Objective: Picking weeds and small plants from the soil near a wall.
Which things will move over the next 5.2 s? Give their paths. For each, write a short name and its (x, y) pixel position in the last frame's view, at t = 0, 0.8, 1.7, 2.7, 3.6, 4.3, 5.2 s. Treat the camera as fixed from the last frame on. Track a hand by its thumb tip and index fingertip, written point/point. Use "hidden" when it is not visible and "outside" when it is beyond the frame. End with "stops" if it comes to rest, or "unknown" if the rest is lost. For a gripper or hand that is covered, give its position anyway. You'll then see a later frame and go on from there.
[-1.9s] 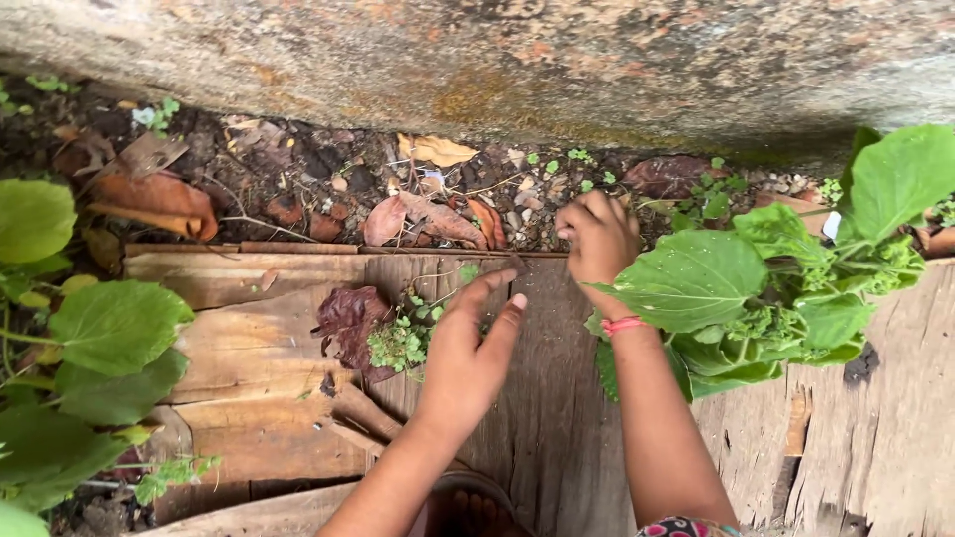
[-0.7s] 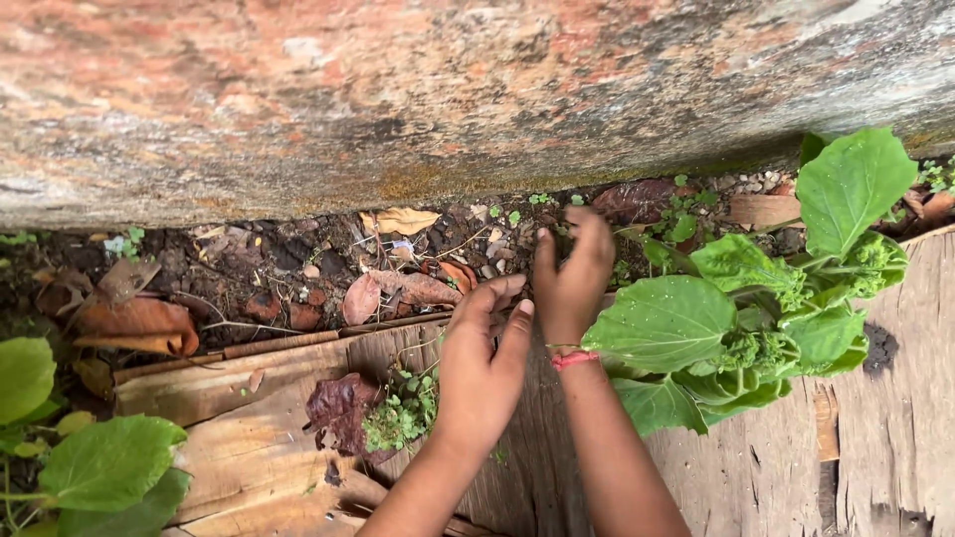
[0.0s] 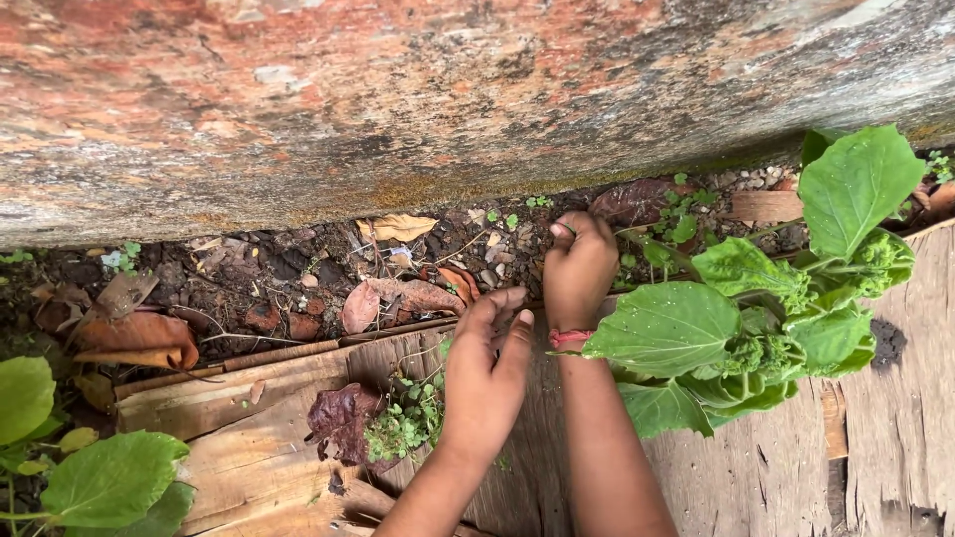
bunch of green weeds with a dark dried leaf: (391, 419) (391, 419) (391, 419) (391, 419) (336, 417) outside hidden
left hand: (524, 321)/(520, 295) (515, 323)/(510, 302) (505, 327)/(503, 304) (406, 351)/(406, 327) (407, 386)/(375, 341) (361, 444)/(335, 381) unknown
right hand: (564, 231)/(563, 224) (522, 206)/(554, 205) (544, 207)/(550, 202) (468, 351)/(466, 338) (410, 396)/(424, 340) (363, 430)/(336, 360) unknown

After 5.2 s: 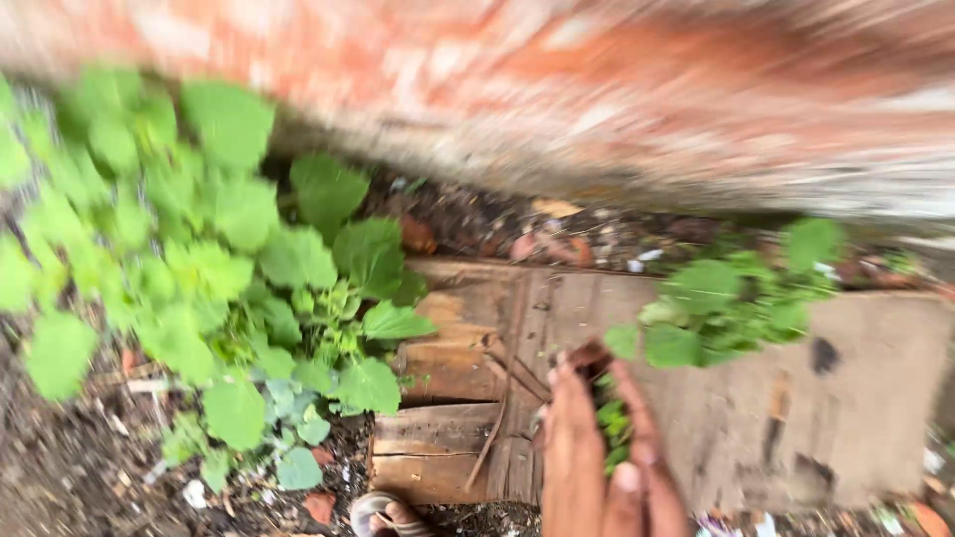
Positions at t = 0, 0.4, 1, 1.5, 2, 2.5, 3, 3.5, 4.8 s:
bunch of green weeds with a dark dried leaf: (606, 406) outside hidden hidden hidden hidden outside outside outside
left hand: (638, 457)/(570, 374) outside unknown
right hand: (655, 433)/(622, 366) outside unknown

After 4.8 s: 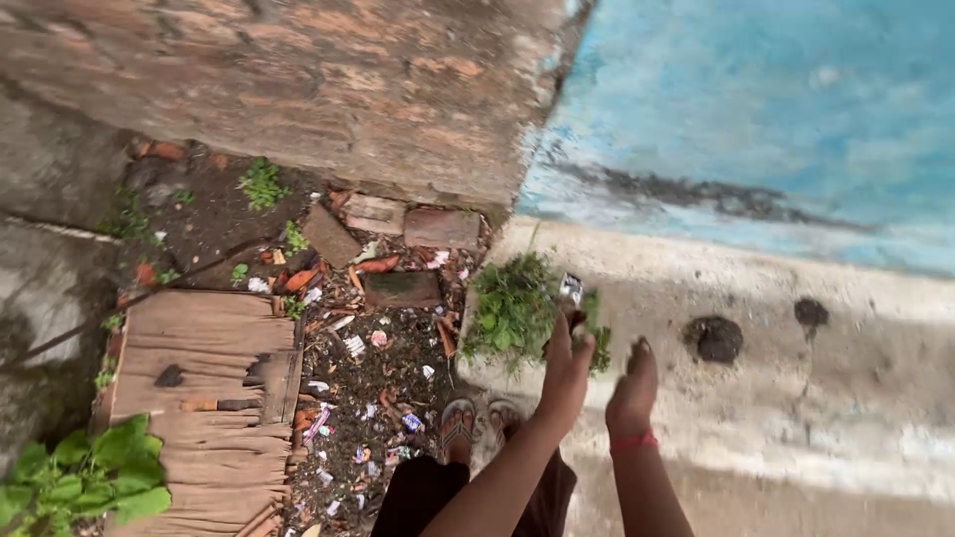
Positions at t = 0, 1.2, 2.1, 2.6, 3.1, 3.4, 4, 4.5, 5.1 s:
left hand: (582, 333)/(574, 315) (283, 494)/(299, 463) (227, 438)/(241, 417) (192, 416)/(209, 397) (188, 392)/(207, 376) (190, 373)/(208, 358) (187, 356)/(204, 344) (200, 353)/(219, 341) (252, 332)/(267, 323)
right hand: (642, 352)/(633, 332) (465, 364)/(460, 354) (368, 331)/(365, 337) (336, 311)/(336, 308) (356, 280)/(354, 277) (350, 261)/(349, 257) (340, 248)/(338, 241) (339, 242)/(337, 237) (315, 256)/(315, 255)

